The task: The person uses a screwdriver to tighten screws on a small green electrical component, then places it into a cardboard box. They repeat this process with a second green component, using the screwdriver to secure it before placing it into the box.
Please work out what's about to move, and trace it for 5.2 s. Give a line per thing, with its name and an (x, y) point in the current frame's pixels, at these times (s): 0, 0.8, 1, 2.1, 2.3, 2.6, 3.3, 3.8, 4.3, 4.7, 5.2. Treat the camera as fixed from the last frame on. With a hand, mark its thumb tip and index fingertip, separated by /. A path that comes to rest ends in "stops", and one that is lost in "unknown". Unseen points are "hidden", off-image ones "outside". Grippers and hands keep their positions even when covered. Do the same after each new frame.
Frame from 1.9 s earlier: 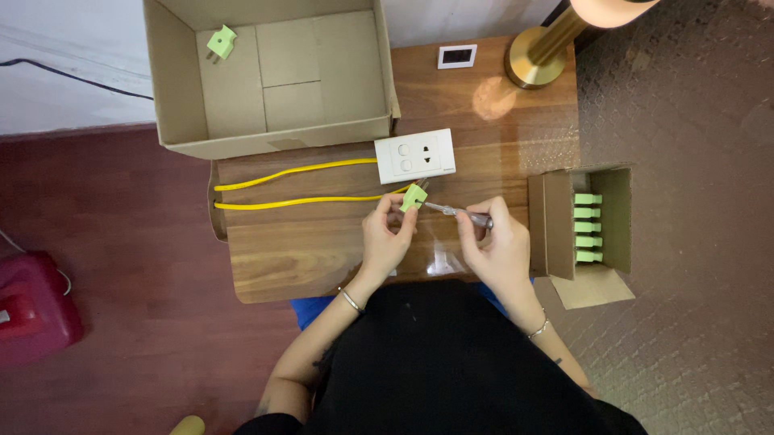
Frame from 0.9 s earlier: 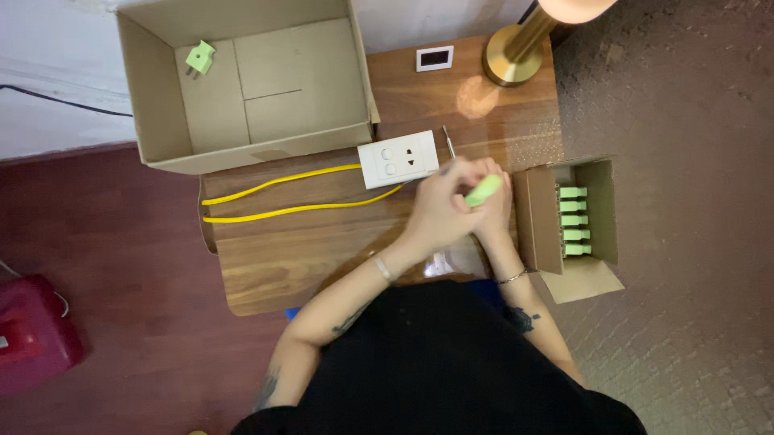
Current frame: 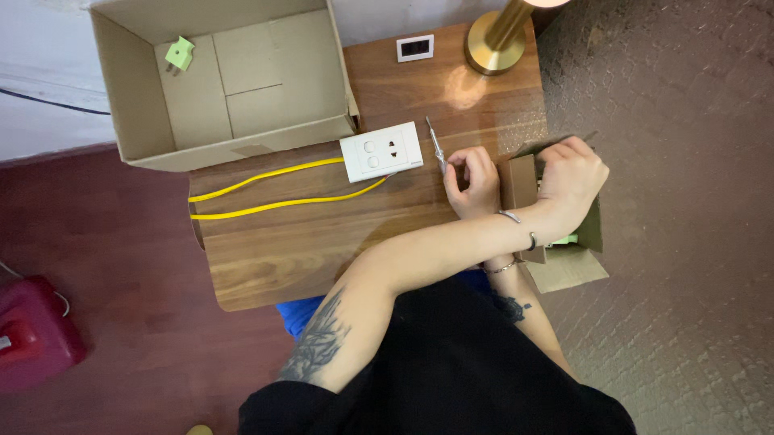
green plug: (180, 53) (180, 53) (180, 53) (235, 29) (304, 104) (358, 189) (389, 200) (388, 201) stops
clear-handled screwdriver: (439, 153) (440, 153) (425, 130) (438, 154) (437, 154) (438, 155) (439, 156) (447, 164) (436, 180) (402, 191) (394, 193)
left hand: (578, 155)/(568, 159) (569, 170)/(570, 180) (485, 147)/(504, 120) (240, 47)/(232, 42) (315, 124)/(314, 88) (369, 204)/(364, 176) (387, 212)/(386, 213) (390, 213)/(385, 205) (389, 209)/(383, 195) stops
right hand: (449, 166)/(451, 161) (448, 164)/(449, 158) (447, 163)/(447, 157) (452, 164)/(448, 159) (452, 166)/(448, 161) (448, 167)/(448, 159) (441, 176)/(452, 166) (450, 175)/(460, 170) (430, 178)/(437, 172) (389, 193)/(398, 184) (383, 196)/(386, 183)

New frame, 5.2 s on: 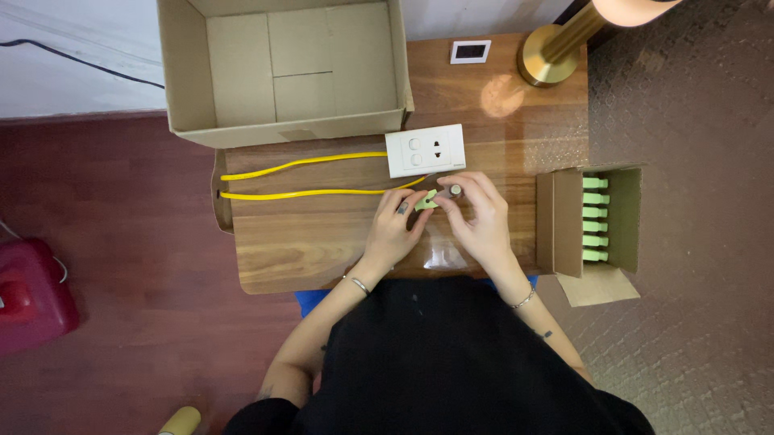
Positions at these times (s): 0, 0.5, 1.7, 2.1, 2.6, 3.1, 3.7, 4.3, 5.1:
clear-handled screwdriver: (446, 193) (447, 195) (433, 197) (434, 202) (437, 205) (431, 195) (438, 193) (446, 199) (435, 198)
right hand: (435, 195)/(439, 183) (429, 199)/(436, 194) (425, 215)/(420, 183) (422, 216)/(425, 201) (418, 216)/(428, 198) (434, 201)/(419, 183) (433, 198)/(423, 191) (422, 209)/(434, 193) (422, 207)/(427, 192)

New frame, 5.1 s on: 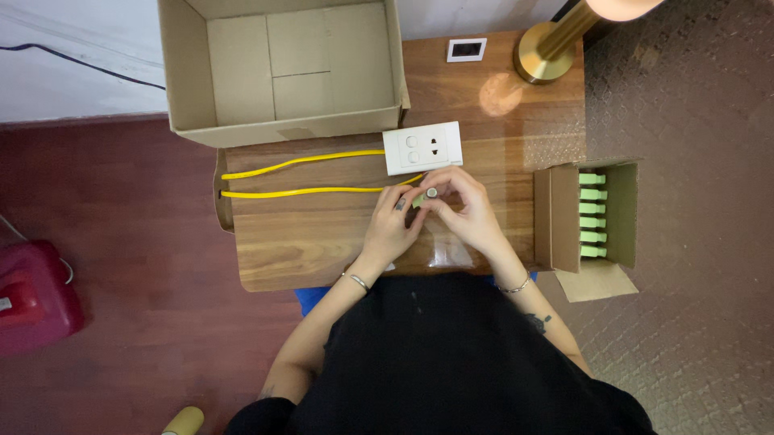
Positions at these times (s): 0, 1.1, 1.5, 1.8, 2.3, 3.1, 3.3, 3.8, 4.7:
clear-handled screwdriver: (431, 193) (510, 169) (490, 156) stops
left hand: (423, 208)/(423, 192) (428, 206)/(424, 191) (428, 206)/(424, 191) (428, 207)/(425, 192) (424, 212)/(420, 191) (423, 224)/(422, 203) stops
right hand: (419, 203)/(423, 188) (507, 170)/(521, 173) (491, 173)/(493, 169) (486, 175)/(488, 170) (456, 190)/(450, 185) (438, 208)/(437, 195) (433, 220)/(433, 199) (431, 222)/(432, 203) (447, 195)/(441, 184)

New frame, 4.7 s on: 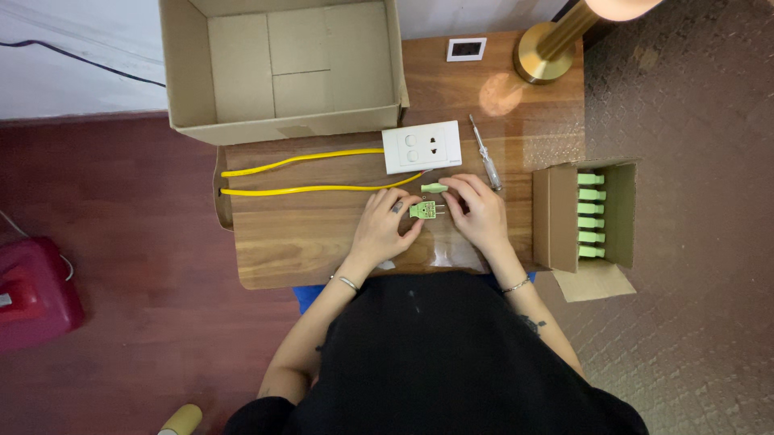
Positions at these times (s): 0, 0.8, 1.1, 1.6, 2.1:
green plug cover: (434, 187) (437, 188) (447, 186) stops
right hand: (445, 193)/(439, 182) (446, 194)/(441, 188) (457, 193)/(451, 188) (453, 198)/(450, 194) (443, 204)/(442, 205)

